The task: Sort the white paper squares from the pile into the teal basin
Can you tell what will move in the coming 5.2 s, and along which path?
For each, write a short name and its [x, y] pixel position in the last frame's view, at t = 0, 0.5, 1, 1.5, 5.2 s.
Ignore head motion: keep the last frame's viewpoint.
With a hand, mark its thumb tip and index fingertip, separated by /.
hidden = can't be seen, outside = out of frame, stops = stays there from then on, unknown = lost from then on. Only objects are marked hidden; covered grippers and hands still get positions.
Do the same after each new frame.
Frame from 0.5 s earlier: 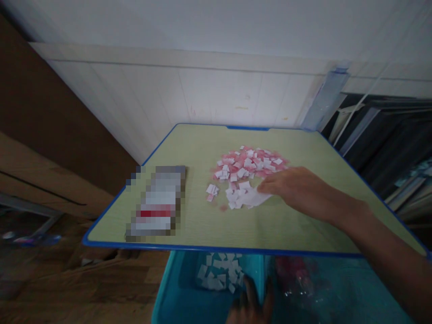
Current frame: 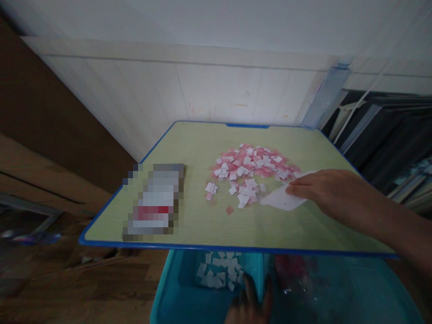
white plastic scraper card: [289, 194] [290, 215] [288, 228] [305, 234] [286, 203]
white paper square: hidden [262, 210] [252, 225] [247, 235] hidden
right hand: [302, 196]/[284, 199] [314, 221]/[290, 218] [313, 235]/[289, 237] [298, 222]/[281, 201] [306, 191]/[300, 204]

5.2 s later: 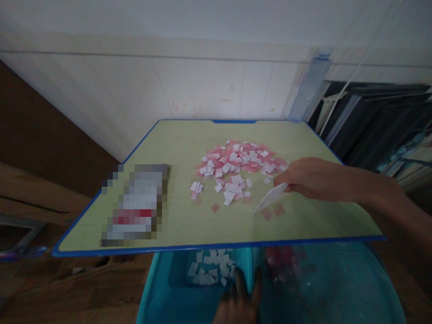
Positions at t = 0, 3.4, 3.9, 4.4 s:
white plastic scraper card: [271, 197] [277, 197] [336, 196] [345, 216]
white paper square: hidden [255, 197] [293, 217] [293, 217]
right hand: [290, 184]/[285, 197] [301, 202]/[281, 202] [357, 201]/[340, 197] [342, 204]/[326, 188]

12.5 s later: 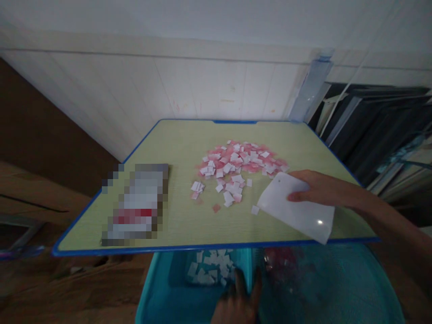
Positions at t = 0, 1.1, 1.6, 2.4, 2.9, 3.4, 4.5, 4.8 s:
white plastic scraper card: [296, 207] [276, 177] [258, 198] [291, 194] [322, 193] [323, 183] [283, 214] [283, 206]
small bunch of white paper squares: hidden hidden hidden [273, 200] [295, 200] [268, 235] stops
right hand: [287, 198]/[281, 192] [280, 176]/[278, 172] [279, 191]/[267, 199] [314, 189]/[308, 197] [335, 187]/[321, 186] [318, 171]/[315, 181] [276, 206]/[272, 199] [276, 196]/[272, 191]

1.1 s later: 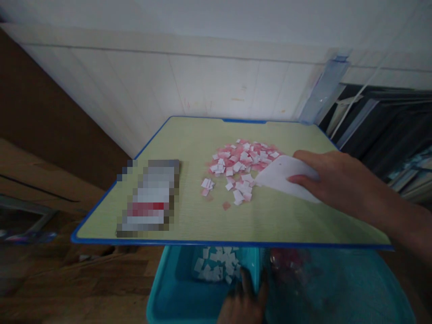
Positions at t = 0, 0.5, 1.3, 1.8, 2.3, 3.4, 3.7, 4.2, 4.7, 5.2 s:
white plastic scraper card: [288, 177] [268, 197] [302, 195] [334, 195] [335, 186] [293, 215] [292, 207] [325, 226] [272, 213] [244, 224]
small bunch of white paper squares: hidden hidden [284, 200] [306, 202] [278, 235] [278, 235] [278, 235] [278, 235] [233, 234] [211, 246]
right hand: [292, 177]/[289, 173] [290, 192]/[277, 199] [326, 191]/[319, 199] [349, 190]/[332, 189] [330, 173]/[326, 184] [286, 206]/[281, 199] [286, 197]/[281, 191] [317, 217]/[309, 212] [268, 208]/[261, 198] [245, 221]/[238, 208]

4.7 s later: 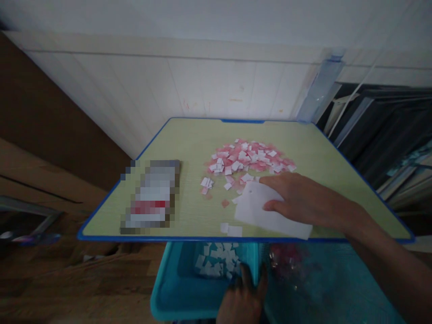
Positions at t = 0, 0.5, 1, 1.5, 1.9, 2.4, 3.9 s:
white plastic scraper card: [269, 210] [242, 221] [277, 187] [307, 199] [295, 209] hidden [273, 197]
small bunch of white paper squares: [232, 230] [211, 242] hidden hidden hidden hidden hidden
right hand: [265, 205]/[259, 195] [243, 218]/[236, 205] [282, 190]/[275, 181] [320, 201]/[314, 209] [319, 210]/[301, 217] unknown

